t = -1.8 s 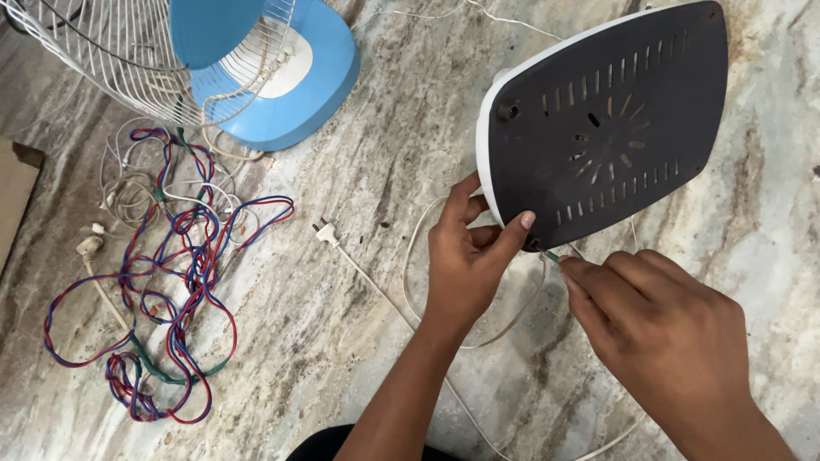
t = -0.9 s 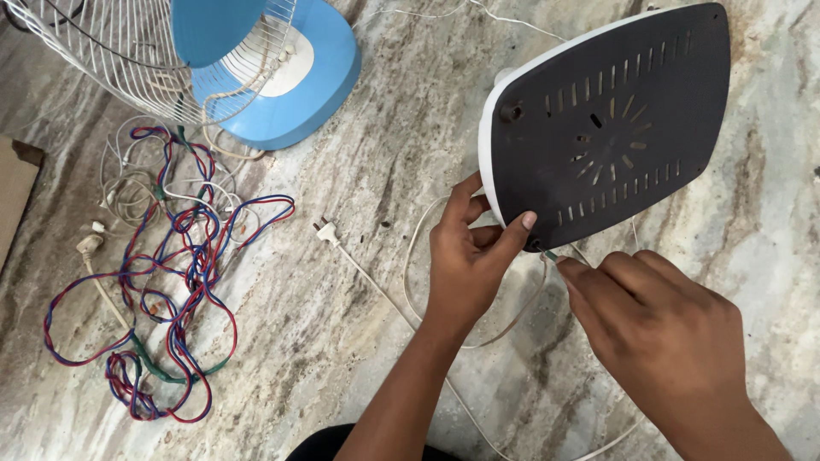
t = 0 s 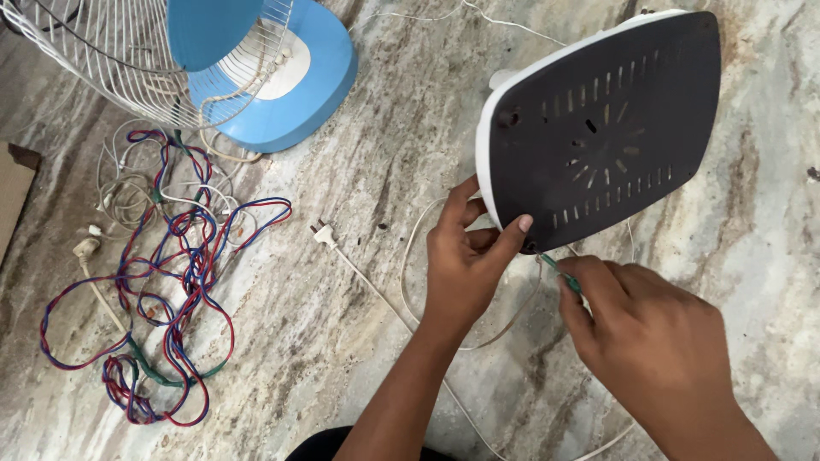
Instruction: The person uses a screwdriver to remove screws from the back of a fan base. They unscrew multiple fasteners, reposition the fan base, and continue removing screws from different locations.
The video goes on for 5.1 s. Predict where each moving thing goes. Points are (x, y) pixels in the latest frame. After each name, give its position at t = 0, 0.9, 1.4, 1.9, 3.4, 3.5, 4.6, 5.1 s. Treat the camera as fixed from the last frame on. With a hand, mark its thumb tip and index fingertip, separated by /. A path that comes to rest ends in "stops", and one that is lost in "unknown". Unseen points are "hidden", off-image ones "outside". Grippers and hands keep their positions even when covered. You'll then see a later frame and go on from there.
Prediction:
right hand: (567, 286)/(579, 272) (562, 287)/(577, 272) (565, 283)/(574, 278) (563, 282)/(576, 268) (563, 284)/(572, 276) (563, 282)/(570, 273) (558, 282)/(559, 266) (553, 284)/(560, 270)

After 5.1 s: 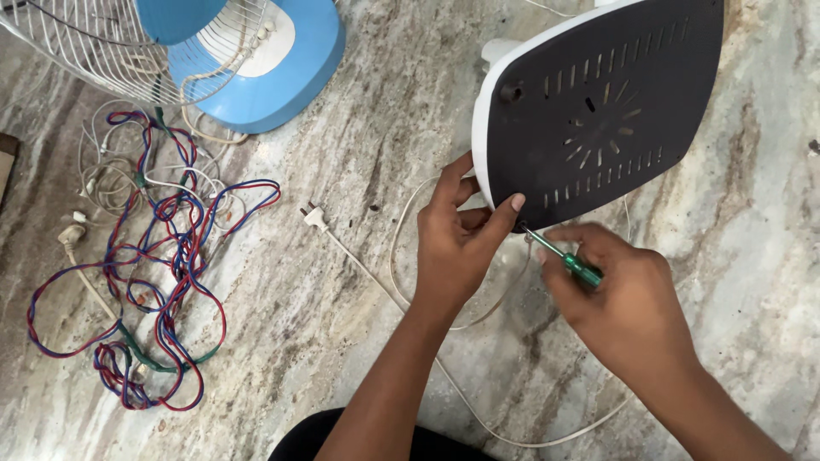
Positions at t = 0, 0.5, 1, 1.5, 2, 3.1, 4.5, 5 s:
green-handled screwdriver: (568, 259) (570, 259) (551, 245) (550, 245) (562, 259) (554, 249) (569, 254) (550, 247)

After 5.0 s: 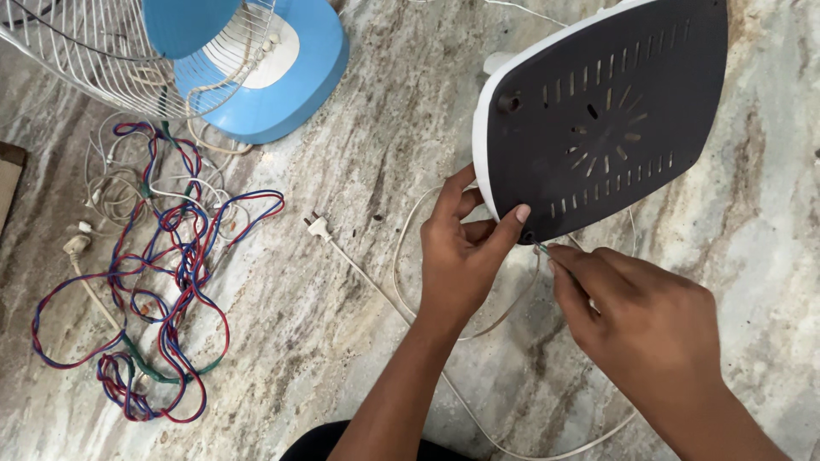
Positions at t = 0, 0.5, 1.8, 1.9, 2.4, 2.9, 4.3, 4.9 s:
green-handled screwdriver: (556, 260) (576, 270) (567, 275) (567, 276) (576, 271) (578, 274) (572, 270) (558, 255)

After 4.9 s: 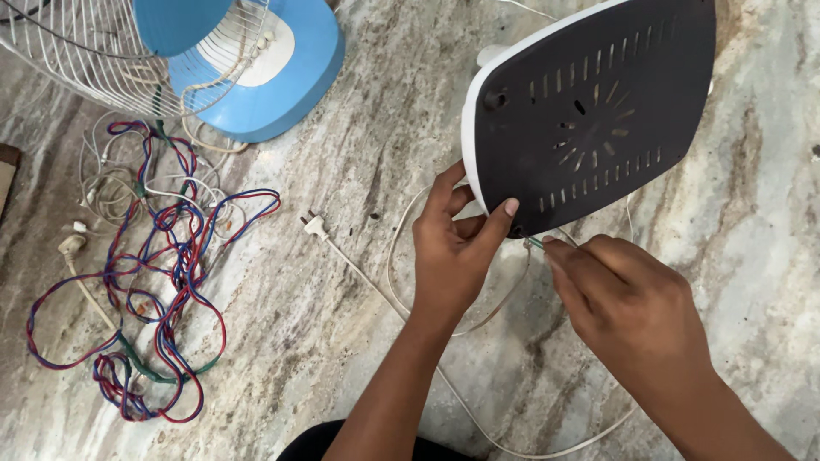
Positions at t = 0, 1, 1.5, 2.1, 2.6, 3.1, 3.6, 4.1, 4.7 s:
white fan base with black bottom plate: (591, 119) (591, 127) (591, 129) (580, 139) (547, 159) (546, 191) stops
green-handled screwdriver: (550, 250) (562, 267) (570, 264) (540, 256) (627, 170) (723, 201) outside outside outside
left hand: (511, 200)/(480, 154) (511, 205)/(480, 161) (511, 206)/(483, 162) (493, 205)/(468, 157) (461, 218)/(429, 171) outside outside outside outside
right hand: (554, 264)/(558, 255) (548, 261)/(548, 246) (549, 259)/(545, 261) (548, 256)/(536, 267) (626, 173)/(614, 178) (730, 179)/(705, 182) outside outside (818, 215)/(805, 226)

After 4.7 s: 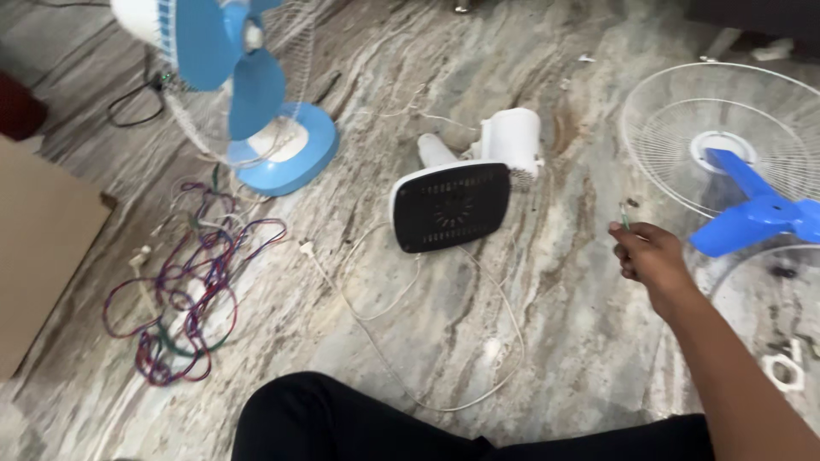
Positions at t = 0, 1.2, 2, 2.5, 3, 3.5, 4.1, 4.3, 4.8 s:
white fan base with black bottom plate: (450, 207) (436, 204) (443, 199) (443, 199) (481, 202) (486, 200) (494, 198) stops
green-handled screwdriver: (627, 228) (648, 212) (791, 279) (807, 285) (742, 217) (544, 176) (530, 184) (525, 189) (512, 196)
small black rubber foot with screw: hidden (776, 263) (776, 263) (789, 272) (701, 167) (484, 134) (461, 116) (456, 113) (447, 112)
left hand: (478, 319)/(479, 269) (455, 167)/(431, 164) (455, 162)/(433, 166) (453, 162)/(433, 168) (437, 158)/(443, 175) (442, 178)/(453, 185) (464, 187)/(467, 197) (465, 191)/(465, 201) (469, 191)/(467, 199)
right hand: (608, 226)/(609, 235) (623, 218)/(624, 219) (764, 282)/(777, 264) (776, 286)/(791, 285) (695, 202)/(702, 186) (504, 180)/(503, 173) (491, 181)/(497, 172) (490, 180)/(496, 166) (485, 181)/(491, 166)

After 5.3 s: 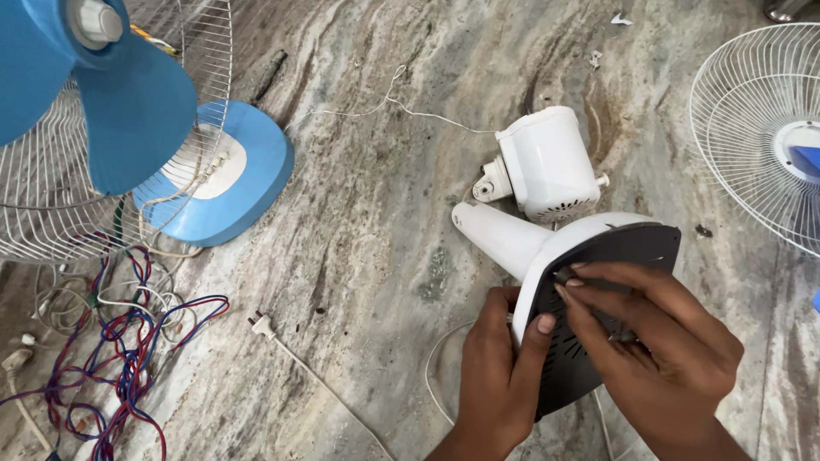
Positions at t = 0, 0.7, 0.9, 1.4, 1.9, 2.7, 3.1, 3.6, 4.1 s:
white fan base with black bottom plate: (587, 310) (583, 316) (584, 315) (578, 304) (569, 296) stops
green-handled screwdriver: (624, 334) (624, 344) (642, 329) (628, 277) (607, 286) (603, 294) (599, 295) (594, 289) (607, 298)
small black rubber foot with screw: (562, 273) (560, 276) (567, 273) (531, 254) (533, 249) (537, 252) stops
left hand: (548, 311)/(534, 300) (549, 320)/(509, 272) (555, 329)/(553, 267) (525, 309)/(521, 247) (522, 300)/(520, 244) (522, 304)/(524, 249) (524, 303)/(530, 249) stops
right hand: (572, 296)/(585, 278) (574, 298)/(584, 274) (581, 290)/(591, 263) (610, 302)/(607, 268) (601, 305)/(613, 280) (592, 303)/(607, 282) (587, 307)/(603, 276) (594, 299)/(605, 287) (595, 304)/(607, 283)

